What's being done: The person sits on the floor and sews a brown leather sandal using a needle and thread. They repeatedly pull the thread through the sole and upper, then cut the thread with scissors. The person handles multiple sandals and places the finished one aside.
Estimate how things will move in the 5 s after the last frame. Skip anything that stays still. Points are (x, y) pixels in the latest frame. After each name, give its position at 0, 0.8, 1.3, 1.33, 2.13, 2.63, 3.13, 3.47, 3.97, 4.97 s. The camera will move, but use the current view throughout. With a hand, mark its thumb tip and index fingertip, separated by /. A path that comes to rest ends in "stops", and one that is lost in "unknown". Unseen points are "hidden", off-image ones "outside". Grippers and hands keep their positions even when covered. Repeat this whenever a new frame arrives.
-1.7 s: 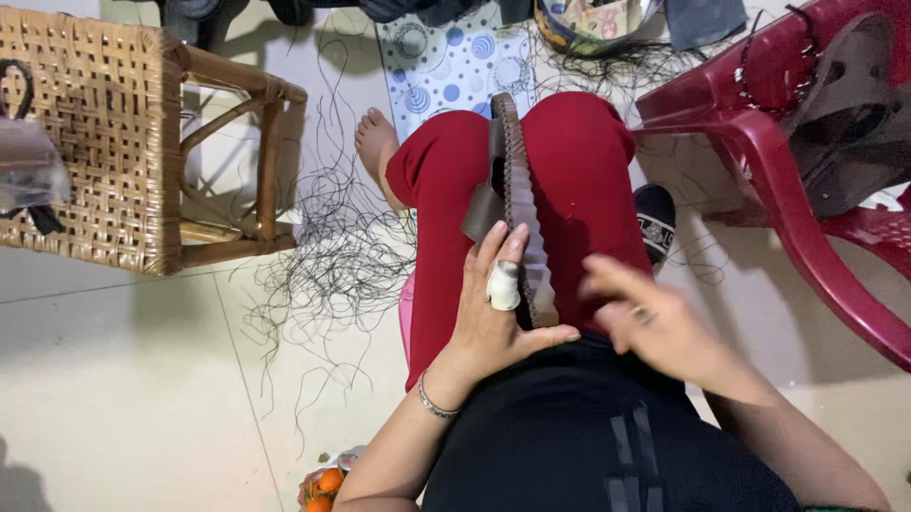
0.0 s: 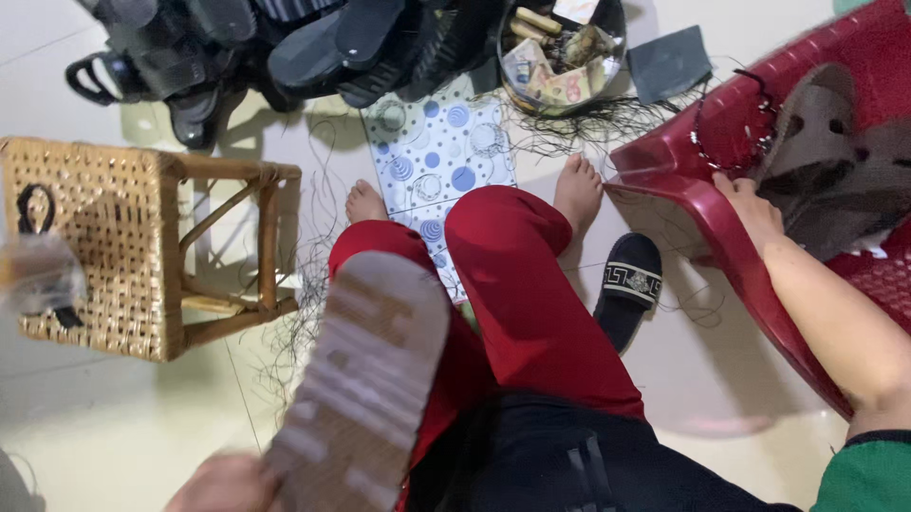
brown leather sandal: (359, 384) (406, 450) (436, 415) (437, 415) (432, 423) (462, 412) (451, 419) (458, 412) (448, 418) (455, 364)
small red-handled scissors: hidden (738, 200) (582, 379) (583, 378) (591, 365) (548, 383) (394, 423) (393, 420) (504, 344) (552, 283)
left hand: (289, 475)/(283, 476) (495, 369)/(500, 407) (518, 320)/(522, 330) (521, 321)/(525, 330) (519, 352)/(518, 350) (392, 397)/(382, 403) (326, 421)/(344, 424) (338, 423)/(354, 424) (273, 437)/(227, 423) (360, 354)/(379, 353)
right hand: (710, 206)/(716, 178) (747, 240)/(725, 195) (584, 385)/(572, 365) (581, 385)/(573, 363) (591, 371)/(590, 356) (523, 397)/(520, 362) (404, 428)/(400, 409) (411, 423)/(405, 416) (475, 354)/(467, 316) (544, 297)/(547, 290)

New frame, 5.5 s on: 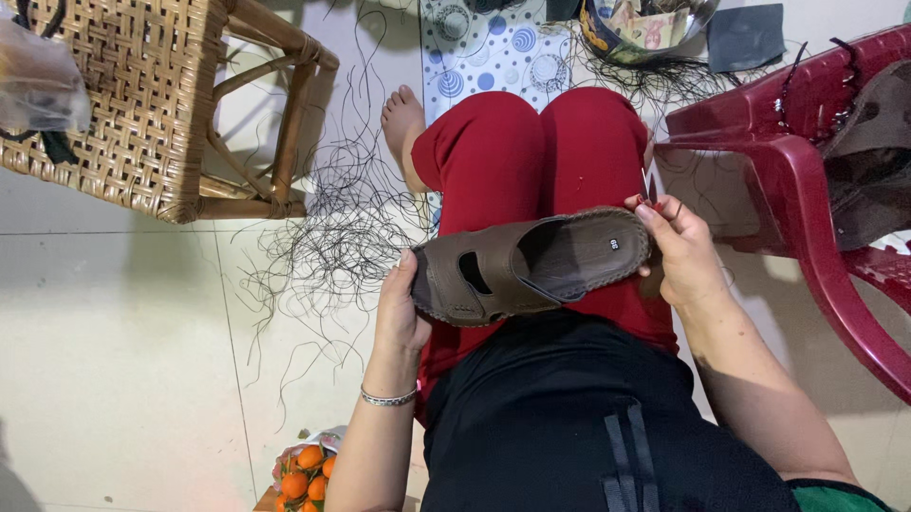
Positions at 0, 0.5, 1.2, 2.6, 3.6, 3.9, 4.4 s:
brown leather sandal: (527, 266) (527, 267) (540, 262) (550, 196) outside stops
small red-handled scissors: (652, 193) (653, 192) (641, 195) (625, 167) outside outside (826, 225)
left hand: (410, 247)/(429, 250) (400, 252)/(429, 250) (381, 261)/(434, 255) (372, 209)/(394, 206) (383, 209)/(410, 211) (401, 184)/(428, 189) (424, 190)/(444, 188)
right hand: (640, 204)/(635, 204) (641, 206)/(636, 203) (643, 209)/(639, 205) (586, 194)/(597, 175) outside (901, 138)/outside (816, 243)/(810, 262)

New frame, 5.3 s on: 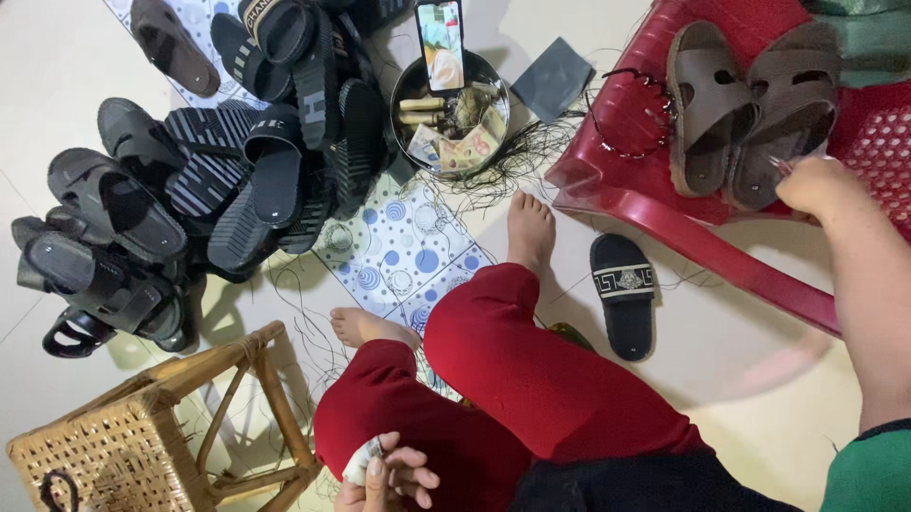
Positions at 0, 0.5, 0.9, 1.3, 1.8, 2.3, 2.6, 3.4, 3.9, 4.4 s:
brown leather sandal: (707, 107) (707, 107) (707, 107) (709, 100) (762, 99) outside outside (454, 440) (431, 466) (435, 455)
small red-handled scissors: (780, 165) (675, 171) (666, 179) (683, 181) (683, 181) (683, 181) (683, 181) (683, 181) hidden hidden
wooden-handled sewing needle (awl): hidden (694, 161) (691, 154) (755, 105) (846, 123) hidden hidden hidden (493, 432) (532, 459)
thin sewing thread: hidden hidden hidden hidden hidden hidden hidden hidden (392, 501) (473, 449)
left hand: (375, 465)/(392, 439) (377, 467)/(392, 439) (377, 473)/(393, 443) (376, 475)/(392, 445) (397, 455)/(408, 428) (442, 482)/(425, 427) outside/(508, 439) outside outside (455, 507)/(412, 494)
right hand: (788, 187)/(790, 185) (688, 172)/(685, 192) (679, 166)/(685, 165) (718, 112)/(726, 115) (776, 120)/(784, 148) outside/(555, 503) (531, 455)/(508, 431) (534, 433)/(541, 394) (484, 437)/(475, 437) (506, 465)/(514, 476)

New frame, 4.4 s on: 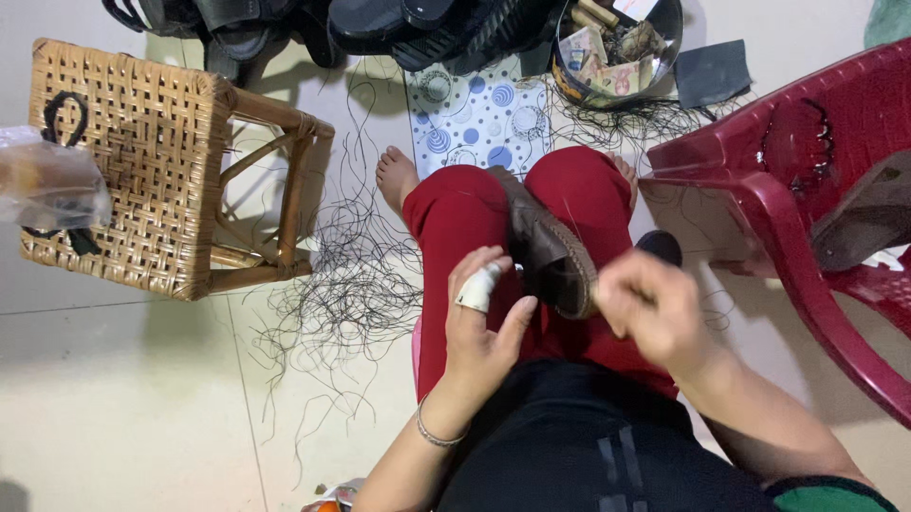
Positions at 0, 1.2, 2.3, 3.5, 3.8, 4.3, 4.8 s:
wooden-handled sewing needle (awl): (626, 292) (641, 285) (633, 269) (635, 290) (642, 277) (823, 214) (735, 235)
thin sewing thread: (569, 263) (596, 274) (510, 308) (526, 303) (535, 304) (557, 289) (612, 278)
left hand: (532, 296)/(506, 262) (578, 273)/(557, 283) (286, 367)/(287, 383) (475, 339)/(472, 345) (503, 372)/(510, 351) (485, 319)/(477, 306) (568, 314)/(561, 308)
right hand: (596, 287)/(594, 301) (613, 278)/(607, 266) (604, 262)/(597, 257) (595, 287)/(596, 261) (613, 266)/(614, 271) (769, 178)/(803, 164) (699, 208)/(703, 195)

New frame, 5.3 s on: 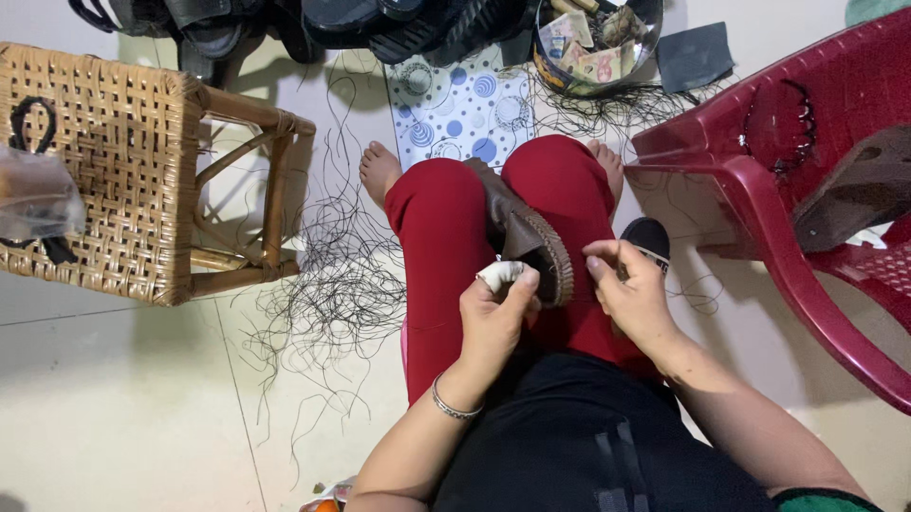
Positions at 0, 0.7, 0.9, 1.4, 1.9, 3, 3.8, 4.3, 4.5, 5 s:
wooden-handled sewing needle (awl): (621, 267) (618, 262) (615, 262) (618, 260) (604, 314) (685, 255) (643, 273) (622, 278) (612, 265) (615, 265)
thin sewing thread: (572, 289) (488, 302) (490, 299) (572, 288) (491, 305) (584, 269) (541, 287) (483, 304) (484, 303) (528, 277)
left hand: (539, 273)/(538, 278) (265, 354)/(264, 355) (249, 363)/(239, 349) (545, 288)/(537, 279) (564, 366)/(540, 381) (508, 318)/(507, 312) (494, 278)/(487, 266) (187, 381)/(185, 370) (250, 330)/(242, 329) (494, 273)/(488, 280)
right hand: (592, 262)/(583, 251) (589, 254)/(584, 248) (585, 252)/(581, 248) (590, 250)/(583, 245) (564, 298)/(560, 277) (668, 244)/(671, 223) (614, 263)/(608, 250) (590, 275)/(584, 264) (583, 262)/(576, 250) (588, 255)/(581, 248)

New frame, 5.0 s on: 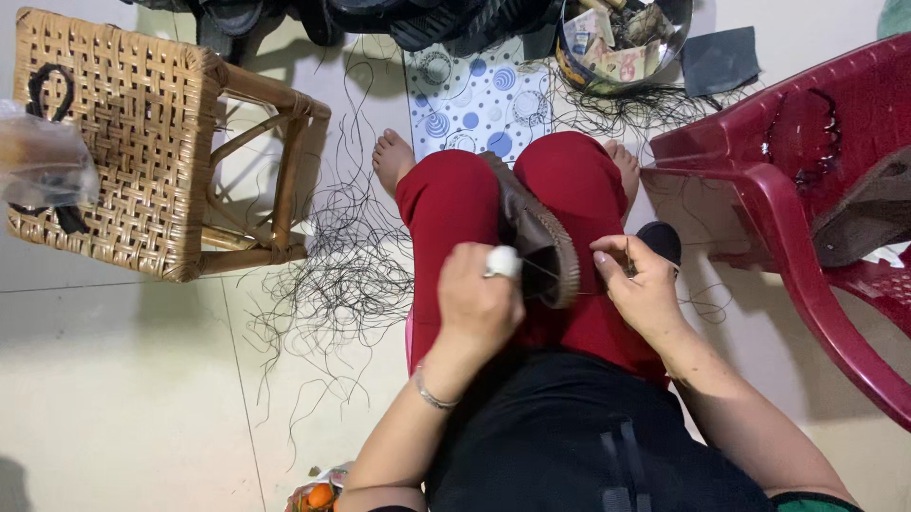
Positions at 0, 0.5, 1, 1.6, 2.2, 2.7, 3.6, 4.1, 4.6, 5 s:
brown leather sandal: (534, 230) (534, 230) (534, 230) (534, 230) (534, 230) (534, 230) (534, 230) (539, 232) (580, 252) (561, 249)
wooden-handled sewing needle (awl): (629, 266) (632, 301) (793, 233) (653, 273) (627, 285) (624, 277) (632, 277) (617, 311) (644, 321) (829, 228)
thin sewing thread: (541, 273) (563, 312) (597, 284) (601, 289) (530, 295) (500, 305) (498, 277) (574, 289) (592, 297) (618, 253)
left hand: (507, 267)/(502, 274) (529, 337)/(526, 318) (468, 310)/(471, 308) (573, 288)/(562, 282) (464, 297)/(476, 290) (286, 334)/(259, 351) (436, 273)/(436, 286) (565, 334)/(561, 253) (584, 308)/(590, 220) (582, 306)/(563, 211)
right hand: (602, 255)/(596, 247) (585, 309)/(586, 304) (728, 220)/(771, 194) (631, 272)/(630, 254) (599, 272)/(593, 261) (599, 268)/(593, 259) (606, 266)/(598, 256) (599, 273)/(593, 277) (599, 304)/(600, 305) outside

